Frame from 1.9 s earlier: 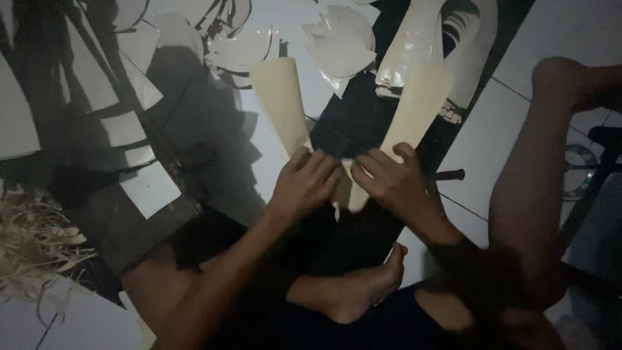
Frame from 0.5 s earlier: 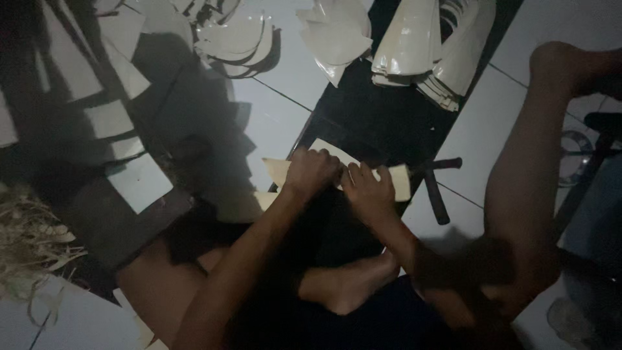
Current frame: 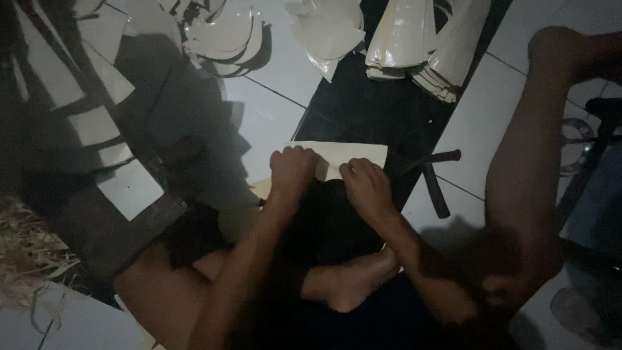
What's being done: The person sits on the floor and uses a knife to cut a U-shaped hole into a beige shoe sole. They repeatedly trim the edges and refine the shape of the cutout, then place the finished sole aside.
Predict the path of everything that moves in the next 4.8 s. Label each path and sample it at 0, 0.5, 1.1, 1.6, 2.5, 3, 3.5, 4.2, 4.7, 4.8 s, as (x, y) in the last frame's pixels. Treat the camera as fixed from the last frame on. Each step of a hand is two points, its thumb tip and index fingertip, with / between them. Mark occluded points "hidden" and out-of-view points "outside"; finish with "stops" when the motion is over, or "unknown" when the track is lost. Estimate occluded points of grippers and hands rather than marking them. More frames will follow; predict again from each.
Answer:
beige U-shaped shoe piece: (328, 159) (337, 158) (285, 174) (282, 176) (329, 158) (319, 159) (310, 166) stops
left hand: (311, 167)/(306, 160) (325, 164)/(327, 162) (346, 167)/(337, 156) (344, 165)/(334, 155) (324, 164)/(317, 164) (312, 165)/(300, 165) (308, 171)/(291, 172) (295, 163)/(284, 157) (295, 166)/(286, 166) (299, 167)/(287, 168)
right hand: (350, 177)/(349, 174) (370, 169)/(378, 162) (377, 163)/(380, 157) (378, 169)/(378, 160) (352, 170)/(344, 167) (344, 169)/(339, 166) (334, 168)/(325, 168) (315, 179)/(303, 175) (327, 180)/(317, 162) (328, 189)/(314, 172)

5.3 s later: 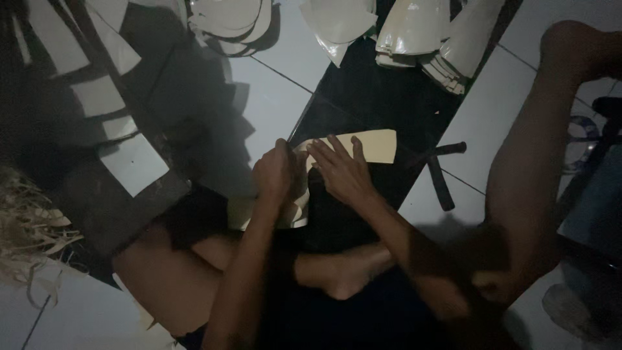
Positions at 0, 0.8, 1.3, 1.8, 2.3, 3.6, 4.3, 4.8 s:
beige U-shaped shoe piece: (305, 156) (314, 149) (350, 147) (338, 146) (344, 152) (337, 147) (338, 143) (360, 147)
left hand: (304, 152)/(284, 154) (298, 144)/(285, 150) (318, 139)/(323, 125) (315, 147)/(299, 118) (319, 166)/(321, 159) (327, 148)/(313, 144) (316, 173)/(315, 167) (328, 135)/(331, 125)
right hand: (320, 167)/(312, 147) (353, 145)/(354, 124) (369, 158)/(379, 152) (361, 175)/(358, 165) (349, 166)/(351, 159) (345, 164)/(348, 159) (349, 149)/(349, 138) (354, 182)/(369, 202)

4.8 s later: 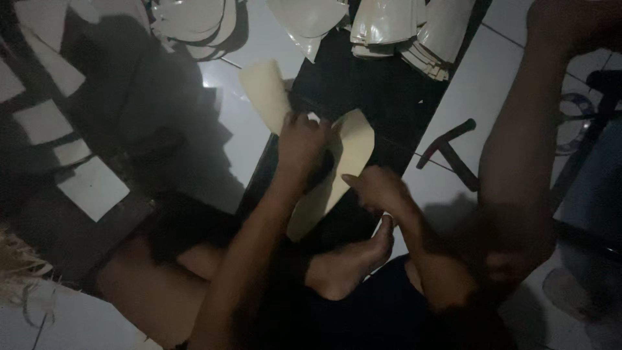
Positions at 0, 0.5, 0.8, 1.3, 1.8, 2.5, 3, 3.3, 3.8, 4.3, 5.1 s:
beige U-shaped shoe piece: (352, 146) (340, 127) (339, 126) (348, 165) (357, 162) (363, 183) (361, 183) (363, 186) (370, 159) (376, 162) (377, 157)
left hand: (318, 134)/(321, 124) (319, 142)/(308, 141) (317, 142)/(309, 135) (306, 167)/(305, 154) (325, 145)/(319, 144) (322, 144)/(318, 143) (293, 164)/(286, 153) (282, 175)/(270, 156) (277, 181)/(258, 167) (261, 170)/(259, 163) (318, 162)/(317, 135)
right hand: (347, 182)/(364, 202) (347, 150)/(348, 145) (343, 149)/(344, 145) (330, 142)/(329, 123) (364, 161)/(392, 131) (341, 149)/(340, 143) (330, 153)/(327, 151) (321, 154)/(310, 156) (301, 166)/(292, 168) (287, 177)/(281, 179) (324, 159)/(322, 137)

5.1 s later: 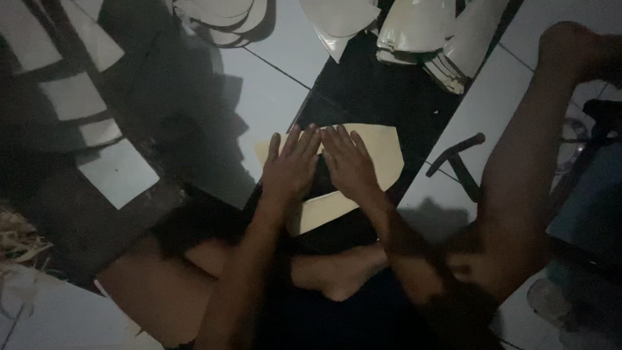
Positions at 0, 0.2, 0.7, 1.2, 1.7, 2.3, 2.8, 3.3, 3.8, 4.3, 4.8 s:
beige U-shaped shoe piece: (377, 156) (362, 161) (371, 165) (341, 99) (329, 82) (337, 80) (337, 82) (342, 102) (341, 99) (334, 96) (342, 98)
dark hammer: (460, 168) (460, 168) (474, 164) (458, 162) (372, 175) (382, 106) (378, 107) (378, 153) (380, 148) (384, 147) (373, 190)
left hand: (319, 156)/(319, 129) (304, 158)/(306, 132) (298, 149)/(296, 123) (285, 145)/(280, 143) (332, 200)/(341, 179) (343, 189)/(343, 181) (357, 169)/(344, 163) (333, 160)/(326, 152) (355, 142)/(356, 113) (358, 137)/(359, 108) (347, 182)/(347, 157)
right hand: (325, 154)/(324, 131) (359, 145)/(365, 118) (417, 180)/(422, 157) (434, 162)/(443, 144) (349, 168)/(345, 160) (361, 105)/(363, 100) (356, 103)/(354, 99) (362, 150)/(360, 144) (364, 143)/(362, 135) (368, 141)/(366, 133) (361, 187)/(359, 173)

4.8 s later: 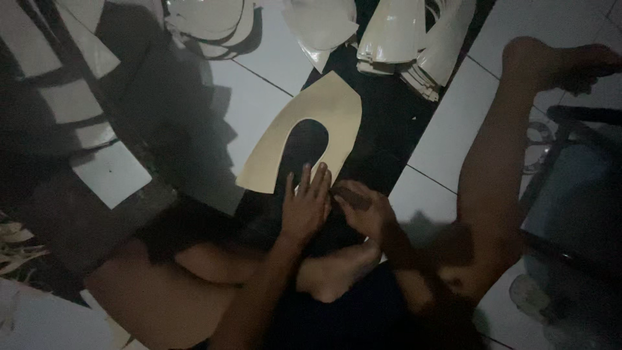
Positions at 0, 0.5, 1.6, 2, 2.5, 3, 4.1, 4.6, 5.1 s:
beige U-shaped shoe piece: (321, 115) (332, 132) (333, 189) (336, 184) (336, 178) (329, 179) (336, 183) (335, 178) (330, 184)
dark hammer: (352, 198) (397, 195) (366, 181) (366, 171) (382, 192) (361, 178) (316, 99) (327, 84) (367, 190)
left hand: (327, 193)/(327, 169) (324, 181)/(320, 171) (331, 195)/(333, 172) (332, 194)/(331, 169) (322, 190)/(319, 176) (302, 188)/(304, 178) (348, 160)/(330, 124) (340, 158)/(324, 126) (336, 158)/(323, 122)
right hand: (341, 197)/(339, 184) (377, 189)/(382, 178) (341, 172)/(343, 164) (345, 163)/(343, 157) (362, 187)/(360, 178) (344, 174)/(343, 168) (296, 96)/(294, 90) (307, 86)/(306, 80) (349, 191)/(344, 174)

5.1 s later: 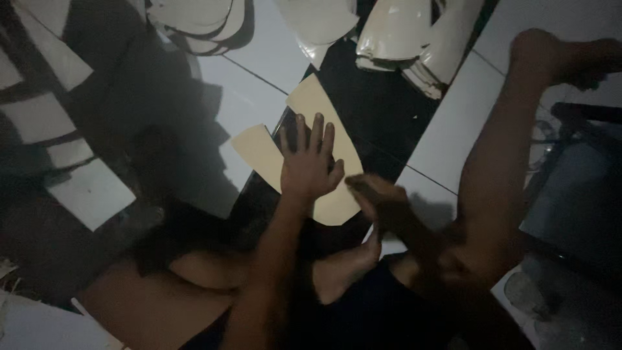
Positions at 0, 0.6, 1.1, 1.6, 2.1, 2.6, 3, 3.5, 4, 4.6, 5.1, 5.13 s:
beige U-shaped shoe piece: (335, 190) (332, 188) (327, 187) (353, 182) (354, 174) (303, 109) (322, 144) (325, 139) (322, 143) stops
dark hammer: (374, 195) (409, 184) (420, 175) (410, 171) (410, 171) (410, 171) (410, 171) (390, 155) (356, 151) (361, 154) (360, 146) (360, 148)
left hand: (342, 162)/(328, 125) (317, 229)/(317, 200) (310, 199)/(314, 178) (327, 218)/(350, 206) (340, 193)/(329, 181) (284, 174)/(274, 145) (300, 201)/(300, 191) (345, 183)/(341, 153) (347, 185)/(345, 162) stops
right hand: (355, 197)/(350, 180) (398, 189)/(400, 168) (406, 185)/(408, 165) (390, 192)/(379, 178) (394, 193)/(385, 182) (390, 175)/(402, 157) (392, 195)/(418, 182) (376, 165)/(384, 158) (351, 165)/(346, 152) (351, 165)/(351, 154) (348, 153)/(342, 138) (348, 153)/(342, 137)

